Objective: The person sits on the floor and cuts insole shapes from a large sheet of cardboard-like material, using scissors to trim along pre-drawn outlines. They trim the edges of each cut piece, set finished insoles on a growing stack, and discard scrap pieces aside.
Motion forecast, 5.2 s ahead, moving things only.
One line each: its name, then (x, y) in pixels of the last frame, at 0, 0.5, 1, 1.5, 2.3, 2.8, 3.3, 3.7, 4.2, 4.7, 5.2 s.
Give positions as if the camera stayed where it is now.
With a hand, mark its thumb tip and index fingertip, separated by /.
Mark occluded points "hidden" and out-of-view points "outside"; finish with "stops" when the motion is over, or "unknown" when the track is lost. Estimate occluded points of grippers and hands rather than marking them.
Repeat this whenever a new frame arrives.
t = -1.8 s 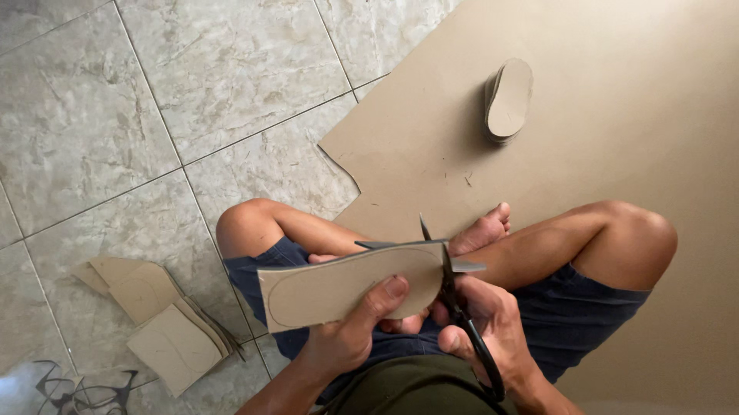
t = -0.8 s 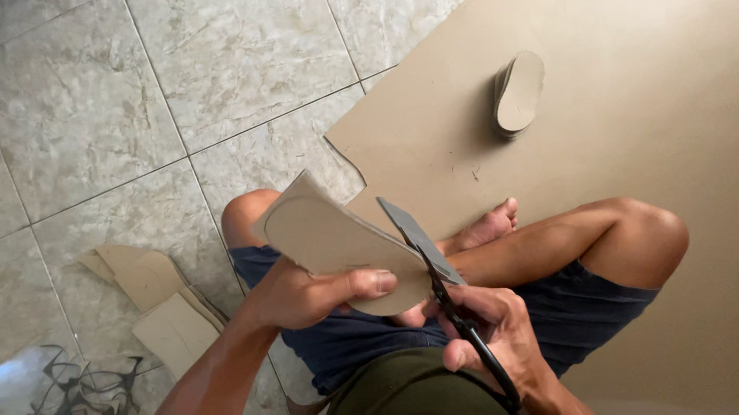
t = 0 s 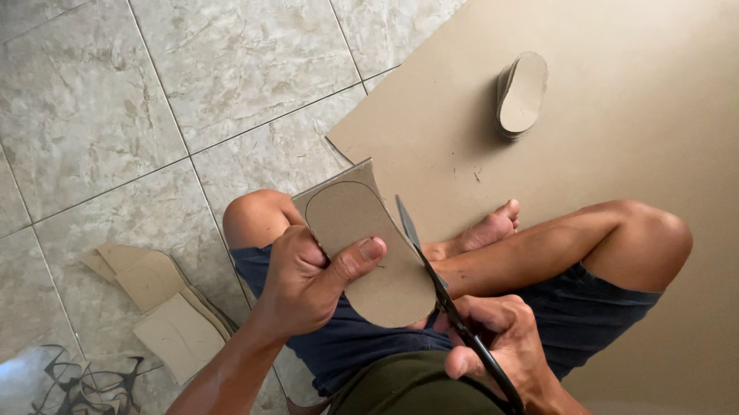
black scissors: (448, 307) (449, 307) (462, 317) (482, 340) (462, 301) (463, 314) (460, 312) (457, 309) (456, 304) (461, 299) (463, 303)
cardboard insole with dark backing: (367, 246) (380, 257) (404, 285) (414, 286) (431, 321) (428, 333) (416, 339) (402, 339) (368, 325) (374, 295) (367, 297)
cardboard piece with insole outline: (408, 221) (410, 218) (452, 243) (454, 245) (426, 240) (424, 233) (421, 246) (402, 235) (402, 217) (425, 198) (412, 225)
left hand: (375, 246)/(379, 255) (389, 258)/(394, 266) (414, 280)/(435, 275) (417, 265)/(430, 270) (418, 286)/(432, 277) (420, 293)/(434, 291) (422, 298)/(430, 307) (416, 300)/(429, 309) (385, 238)/(404, 252) (413, 274)/(425, 284) (410, 281)/(419, 297)
right hand: (447, 371)/(447, 337) (449, 366)/(444, 325) (442, 340)/(445, 312) (446, 346)/(455, 327) (442, 344)/(448, 320) (436, 337)/(437, 313) (443, 332)/(435, 304) (441, 338)/(436, 316) (437, 341)/(445, 327) (453, 328)/(433, 286) (460, 345)/(436, 301)

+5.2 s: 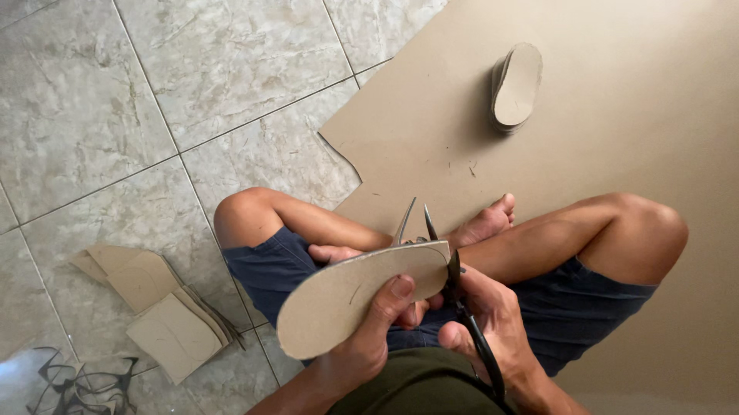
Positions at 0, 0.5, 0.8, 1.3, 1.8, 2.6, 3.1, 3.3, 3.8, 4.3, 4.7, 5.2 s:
black scissors: (457, 300) (453, 300) (454, 302) (450, 307) (445, 308) (484, 273) (461, 299) (459, 299) (466, 264) (501, 252) (565, 251) (515, 189)
cardboard insole with dark backing: (360, 295) (349, 283) (345, 276) (342, 263) (342, 255) (416, 269) (415, 265) (413, 264) (405, 254) (441, 252) (494, 225) (522, 78)
cardboard piece with insole outline: (405, 221) (422, 201) (413, 213) (407, 216) (399, 214) (368, 209) (368, 209) (368, 209) (368, 209) (368, 209) (368, 209) (390, 222)
left hand: (404, 278)/(413, 294) (396, 274)/(405, 290) (391, 280)/(404, 288) (393, 284)/(403, 294) (383, 284)/(392, 292) (384, 247)/(405, 225) (403, 261)/(417, 244) (399, 258)/(412, 247) (393, 255)/(407, 239) (425, 265)/(440, 226) (382, 212)/(370, 182) (376, 230)/(376, 215)
right hand: (454, 342)/(430, 297) (454, 342)/(429, 303) (459, 347)/(428, 295) (454, 355)/(426, 310) (444, 362)/(444, 330) (442, 299)/(438, 287) (430, 303)/(427, 275) (434, 296)/(432, 290) (443, 264)/(444, 278) (469, 273)/(465, 269) (523, 255)/(528, 246) (491, 186)/(495, 200)

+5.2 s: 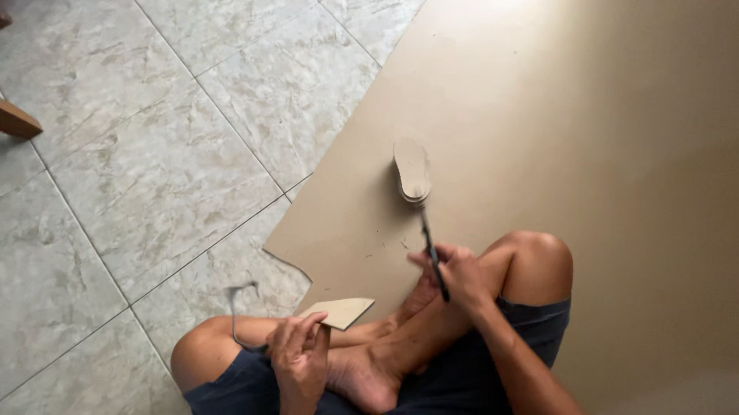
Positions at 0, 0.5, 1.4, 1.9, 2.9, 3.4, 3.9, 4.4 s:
black scissors: (433, 254) (427, 304) (400, 334) (402, 358) (399, 371) (400, 372) (389, 374) (389, 360)
cardboard piece with insole outline: (337, 314) (363, 300) (347, 354) (343, 381) (338, 407) (321, 414) outside (288, 378)
left hand: (327, 326)/(323, 312) (333, 315)/(329, 303) (325, 326)/(338, 310) (332, 341)/(343, 337) (333, 355)/(348, 358) (331, 363)/(350, 362) (332, 374)/(334, 390) (356, 351)/(358, 345)
right hand: (413, 257)/(422, 267) (403, 331)/(396, 326) (391, 382)/(374, 348) (375, 388)/(370, 341) (383, 394)/(377, 372) (382, 402)/(382, 382) (385, 414)/(376, 396) (382, 400)/(376, 373)

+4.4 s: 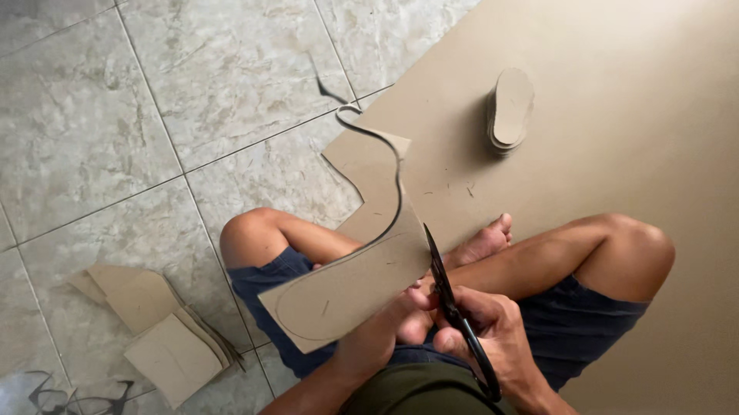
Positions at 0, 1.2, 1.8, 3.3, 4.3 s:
black scissors: (449, 302) (452, 309) (444, 311) (465, 349) (460, 310)
cardboard piece with insole outline: (346, 288) (352, 280) (345, 254) (394, 283) (419, 307)
left hand: (424, 284)/(423, 278) (401, 282)/(401, 297) (390, 284)/(384, 295) (414, 290)/(423, 287) (411, 286)/(420, 300)
right hand: (439, 338)/(426, 309) (456, 349)/(428, 304) (446, 358)/(424, 318) (434, 349)/(432, 322) (438, 340)/(437, 313)

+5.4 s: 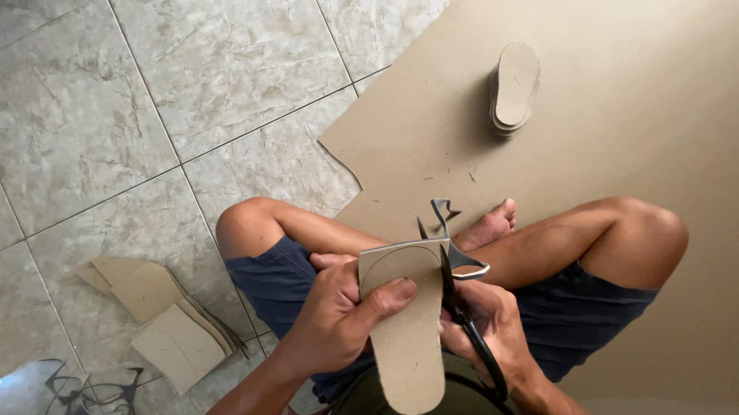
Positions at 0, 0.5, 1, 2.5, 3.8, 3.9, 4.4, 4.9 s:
black scissors: (455, 302) (451, 305) (457, 295) (450, 298) (480, 295) (474, 281) (496, 268) (480, 264)
cardboard piece with insole outline: (404, 325) (386, 326) (368, 293) (345, 268) (351, 257) (399, 275) (438, 259) (439, 278)
left hand: (409, 285)/(427, 289) (396, 290)/(412, 291) (361, 207)/(383, 220) (387, 269)/(397, 276) (394, 263)/(398, 236) (404, 270)/(398, 210) (405, 253)/(418, 241) (431, 262)/(441, 225)
right hand: (439, 322)/(431, 300) (433, 334)/(428, 318) (441, 328)/(436, 309) (455, 341)/(438, 315) (467, 328)/(460, 316) (447, 320)/(448, 304) (453, 290)/(454, 272) (466, 295)/(449, 285)

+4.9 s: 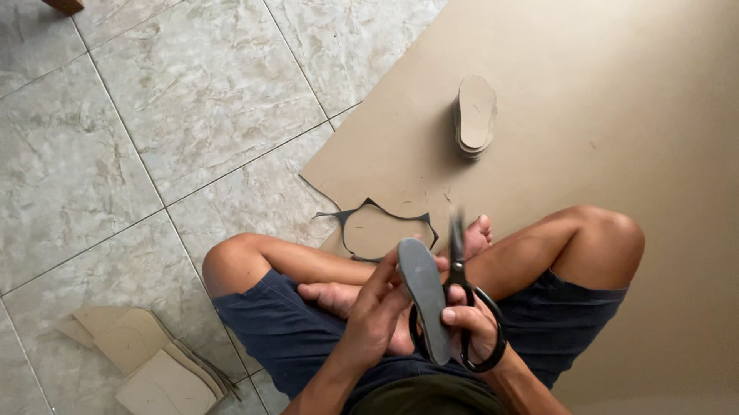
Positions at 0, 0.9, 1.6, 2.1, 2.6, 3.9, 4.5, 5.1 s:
black scissors: (458, 282) (462, 287) (550, 150) (440, 210) (446, 210) (380, 265) (379, 288) (395, 266)
cardboard piece with insole outline: (424, 300) (392, 300) (485, 108) (474, 117) stops
thin curved scrap strip: (369, 203) (369, 203) (369, 203) (369, 201) (179, 274) outside stops
square cardboard piece: (165, 386) (165, 386) (165, 386) (165, 386) (165, 386) (165, 386) (125, 366) outside
left hand: (410, 285)/(417, 249) (383, 274)/(393, 269) (406, 260)/(410, 249) (365, 210)/(354, 191) (199, 273)/(196, 278) outside (104, 403)/(110, 405) outside
right hand: (448, 314)/(431, 306) (447, 305)/(450, 306) (526, 152)/(512, 170) (424, 225)/(445, 217) (431, 222)/(446, 213) (378, 282)/(369, 263) (381, 296)/(382, 306) (397, 269)/(394, 291)

